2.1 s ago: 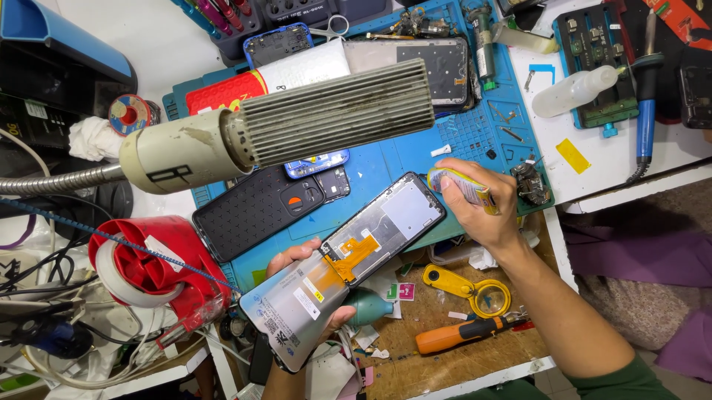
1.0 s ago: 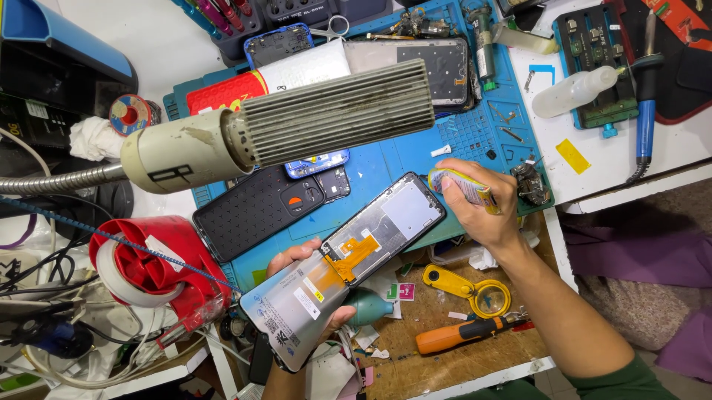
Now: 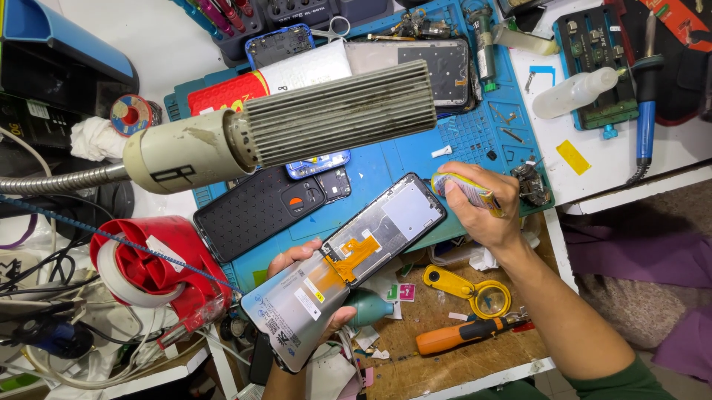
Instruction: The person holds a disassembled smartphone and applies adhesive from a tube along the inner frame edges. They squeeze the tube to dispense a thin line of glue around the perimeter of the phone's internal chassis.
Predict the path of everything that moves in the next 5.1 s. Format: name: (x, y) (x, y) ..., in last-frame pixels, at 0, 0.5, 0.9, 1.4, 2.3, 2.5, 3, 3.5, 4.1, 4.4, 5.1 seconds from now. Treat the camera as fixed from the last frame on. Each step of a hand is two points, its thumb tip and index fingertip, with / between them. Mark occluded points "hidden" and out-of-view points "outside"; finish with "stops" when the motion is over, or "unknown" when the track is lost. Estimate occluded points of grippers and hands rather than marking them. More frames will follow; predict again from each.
yellow and blue glue tube: (466, 191) (467, 192) (467, 193) (467, 193) (469, 192) (468, 192) (468, 192) (469, 193) (469, 193) (472, 191) (489, 168)
left hand: (347, 310)/(303, 253) (349, 311)/(303, 253) (347, 311)/(303, 253) (347, 313)/(304, 253) (348, 312)/(302, 254) (348, 311)/(302, 253) (349, 312)/(305, 253) (347, 311)/(304, 253) (347, 312)/(303, 253) (347, 311)/(304, 252) (345, 314)/(287, 249)
right hand: (449, 182)/(442, 171) (450, 182)/(443, 173) (450, 183)/(443, 175) (451, 183)/(442, 177) (452, 181)/(444, 173) (451, 182)/(442, 176) (451, 183)/(442, 177) (453, 182)/(444, 174) (452, 182)/(443, 174) (454, 180)/(446, 171) (462, 166)/(459, 149)

